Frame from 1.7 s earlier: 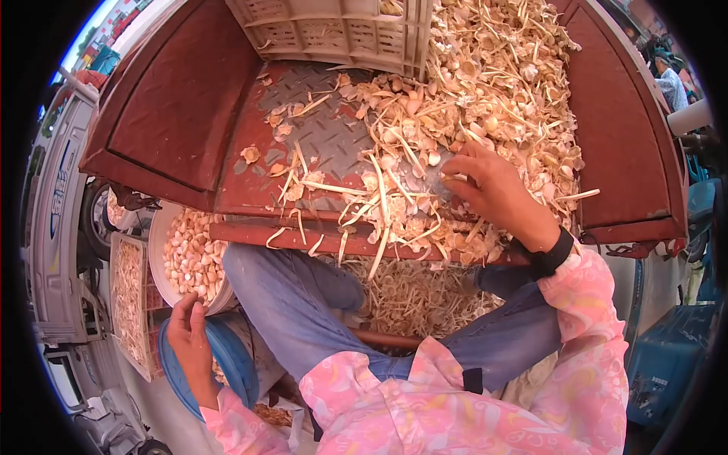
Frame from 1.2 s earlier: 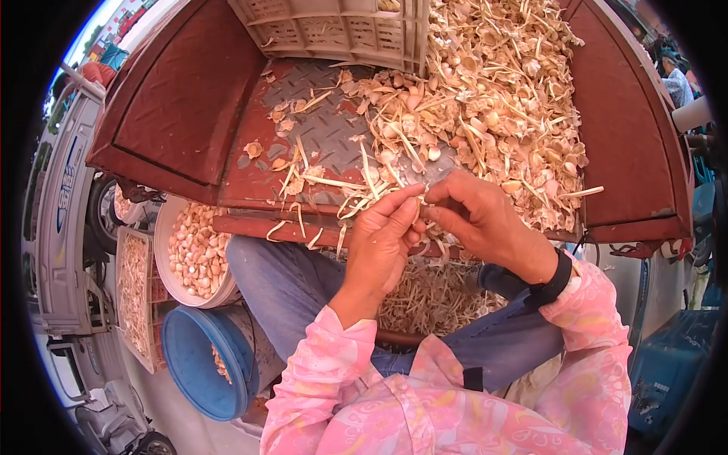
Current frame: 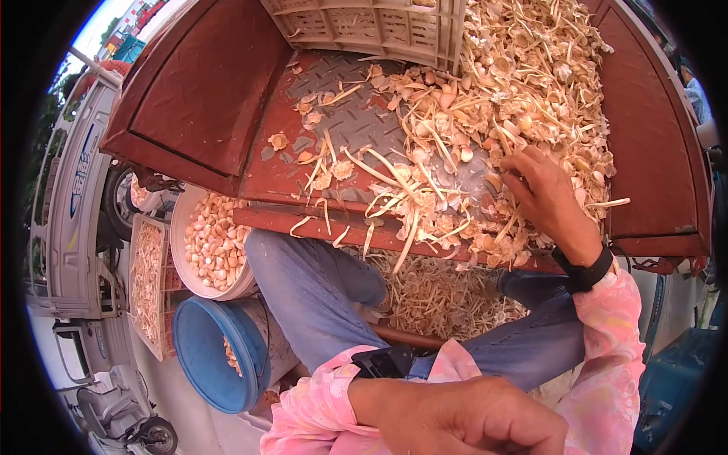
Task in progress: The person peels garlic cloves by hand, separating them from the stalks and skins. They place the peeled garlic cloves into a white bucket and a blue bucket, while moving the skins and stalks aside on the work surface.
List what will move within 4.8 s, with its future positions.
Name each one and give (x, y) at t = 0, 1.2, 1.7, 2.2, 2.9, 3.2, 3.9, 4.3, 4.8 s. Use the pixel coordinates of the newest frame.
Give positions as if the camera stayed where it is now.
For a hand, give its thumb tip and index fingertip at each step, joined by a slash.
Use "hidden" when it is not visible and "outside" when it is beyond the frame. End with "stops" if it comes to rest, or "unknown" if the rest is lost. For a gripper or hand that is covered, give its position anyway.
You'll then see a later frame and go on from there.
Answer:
slender tan garlic clove: hidden (465, 246) (465, 217) hidden hidden hidden hidden hidden hidden
garlic clove with papery skin: hidden (493, 175) (487, 191) hidden hidden hidden hidden hidden hidden
small white garlic clove: (466, 154) (466, 154) (466, 154) (455, 164) (439, 180) (450, 193) hidden hidden hidden
left hand: outside (450, 232)/(469, 227) (444, 198)/(468, 199) (203, 199)/(200, 187) (429, 180)/(435, 169) (443, 194)/(451, 179) (209, 219)/(210, 206) (433, 169)/(434, 143) (468, 187)/(453, 167)
right hand: (511, 176)/(511, 167) (494, 174)/(483, 164) (496, 184)/(484, 182) (474, 163)/(469, 152) (465, 192)/(457, 172) (470, 199)/(471, 188) (472, 172)/(462, 147) (479, 185)/(482, 169) (503, 172)/(497, 163)

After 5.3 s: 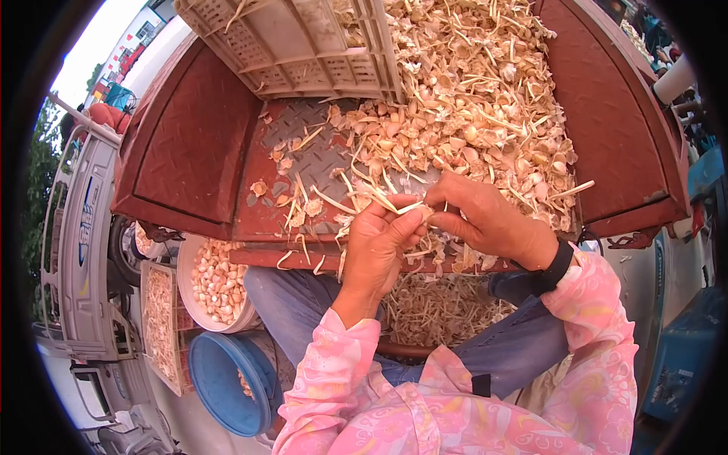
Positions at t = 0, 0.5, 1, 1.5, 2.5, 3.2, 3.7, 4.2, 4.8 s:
plump white garlic clove: (424, 213) (431, 220) (337, 269) hidden hidden hidden hidden hidden hidden
dry garlic stalk: (406, 208) (395, 230) hidden hidden hidden hidden hidden hidden hidden
pale yellow garlic clove: hidden hidden hidden hidden hidden hidden (398, 201) (402, 233) hidden
left hand: (413, 213)/(412, 194) (418, 217)/(421, 198) (331, 272)/(322, 231) (339, 245)/(334, 226) (434, 189)/(437, 173) (417, 196)/(411, 184) (397, 196)/(405, 186) (420, 228)/(421, 217) (207, 276)/(200, 268)
right hand: (433, 219)/(435, 205) (436, 195)/(447, 200) (444, 193)/(442, 180) (451, 193)/(447, 181) (472, 170)/(470, 161) (454, 170)/(452, 167) (433, 181)/(432, 175) (430, 217)/(431, 218) (431, 184)/(436, 173)

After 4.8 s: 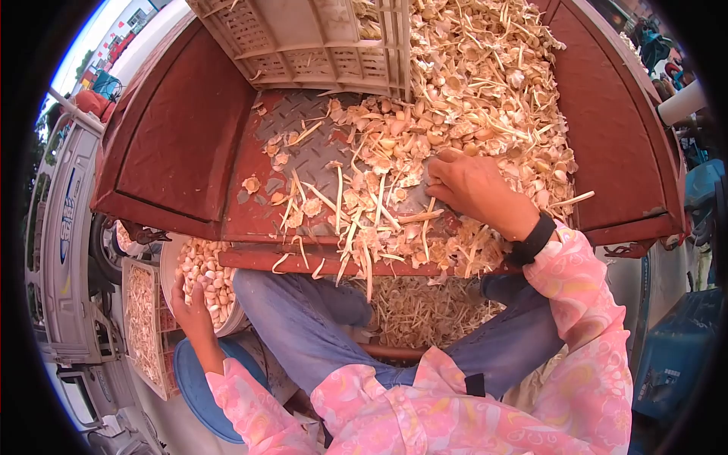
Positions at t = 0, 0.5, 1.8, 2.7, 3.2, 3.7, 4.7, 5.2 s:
round yellowish garlic clove: hidden hidden (429, 220) (438, 247) (447, 248) (455, 249) (427, 244) (412, 242)
cream garlic clove: hidden hidden hidden hidden hidden (473, 219) (444, 223) (433, 222)
left hand: (194, 279)/(185, 270) (384, 224)/(400, 219) (403, 239)/(396, 205) (446, 244)/(447, 241) (434, 206)/(429, 199) (459, 218)/(468, 218) (443, 222)/(450, 216) (442, 228)/(435, 212)
right hand: (438, 188)/(443, 176) (445, 163)/(444, 152) (436, 220)/(435, 208) (494, 270)/(505, 261) (518, 199)/(516, 197) (482, 226)/(476, 207) (462, 182)/(460, 178) (452, 222)/(451, 225)

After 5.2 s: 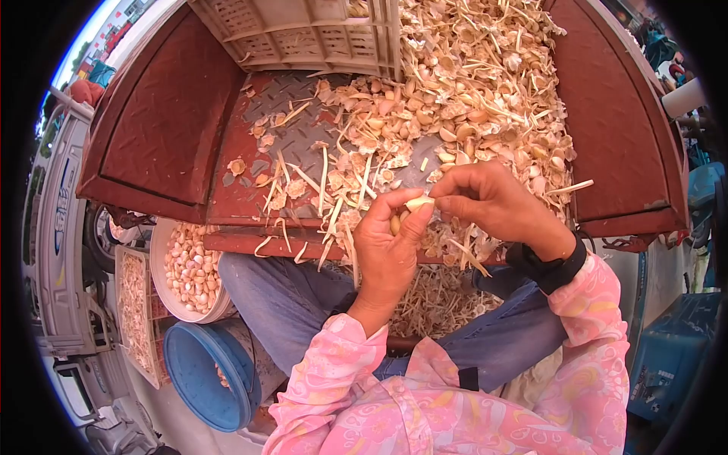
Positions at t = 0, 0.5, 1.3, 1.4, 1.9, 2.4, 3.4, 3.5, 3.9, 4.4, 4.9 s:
cream garlic clove: (419, 204) (411, 189) (415, 199) (420, 199) (230, 294) hidden hidden hidden hidden hidden hidden
plump cream garlic clove: hidden hidden hidden hidden (450, 171) (447, 156) (416, 206) (413, 212) (397, 236) hidden hidden
left hand: (428, 210)/(421, 193) (400, 179)/(405, 173) (419, 166)/(430, 167) (418, 162)/(435, 168) (213, 252)/(234, 240) (185, 330)/(184, 324) (416, 232)/(421, 213) (418, 229)/(426, 213) (389, 232)/(404, 216) (399, 188)/(394, 183) (187, 303)/(190, 298)
right hand: (440, 204)/(439, 207) (473, 159)/(481, 156) (450, 161)/(446, 151) (441, 169)/(441, 154) (469, 163)/(460, 145) (450, 165)/(451, 149) (417, 218)/(431, 211) (421, 215)/(432, 211) (428, 196)/(446, 199) (483, 147)/(483, 144) (478, 184)/(473, 176)

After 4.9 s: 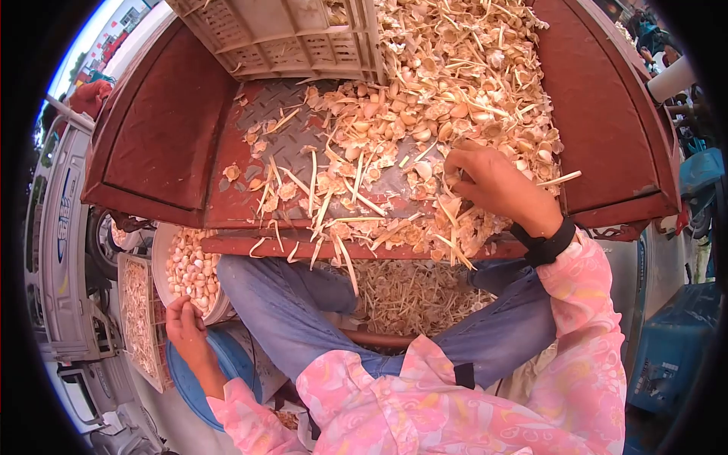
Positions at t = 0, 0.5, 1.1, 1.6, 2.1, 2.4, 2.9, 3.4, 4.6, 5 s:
pale garlic clove: hidden hidden hidden hidden (478, 175) (422, 191) hidden hidden hidden (405, 236)
left hand: (186, 303)/(189, 299) (386, 208)/(381, 186) (393, 203)/(396, 192) (391, 206)/(390, 198) (170, 265)/(164, 258) (385, 198)/(368, 173) (388, 188)/(406, 183) (391, 185)/(395, 173) (412, 219)/(418, 226) (392, 214)/(413, 212)
right hand: (462, 180)/(457, 172) (406, 212)/(407, 201) (416, 193)/(416, 178) (410, 220)/(414, 211) (489, 169)/(485, 164) (437, 185)/(439, 178) (455, 137)/(454, 133) (419, 176)/(425, 171) (494, 177)/(495, 173) (431, 193)/(426, 182)

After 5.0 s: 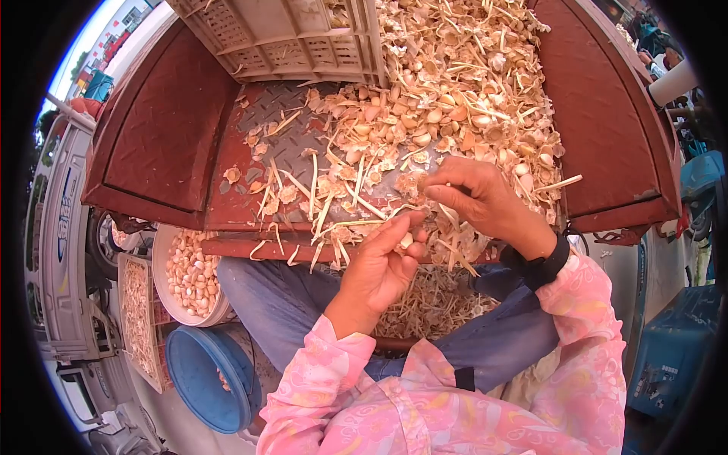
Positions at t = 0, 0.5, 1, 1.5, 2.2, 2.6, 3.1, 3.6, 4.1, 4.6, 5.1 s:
pointed white garlic clove: hidden hidden (383, 203) (367, 220) hidden hidden hidden hidden hidden hidden hidden
pinkish garlic clove: hidden hidden hidden hidden (374, 191) (374, 191) (375, 198) (284, 227) (207, 253) hidden hidden
left hand: (393, 219)/(414, 216) (197, 365)/(194, 364) (366, 212)/(385, 198) (352, 220)/(365, 206) outside (263, 447)/(310, 414) (317, 218)/(307, 197) (376, 200)/(393, 197) (197, 247)/(211, 232) (207, 277)/(209, 273) (396, 195)/(398, 175)
right hand: (431, 197)/(427, 186) (427, 184)/(426, 174) (386, 208)/(385, 195) (393, 181)/(393, 178) (408, 196)/(395, 176) (407, 181)/(408, 172) (400, 196)/(396, 184) (393, 211)/(398, 200) (373, 156)/(373, 131) (366, 170)/(351, 134) (433, 238)/(414, 199)

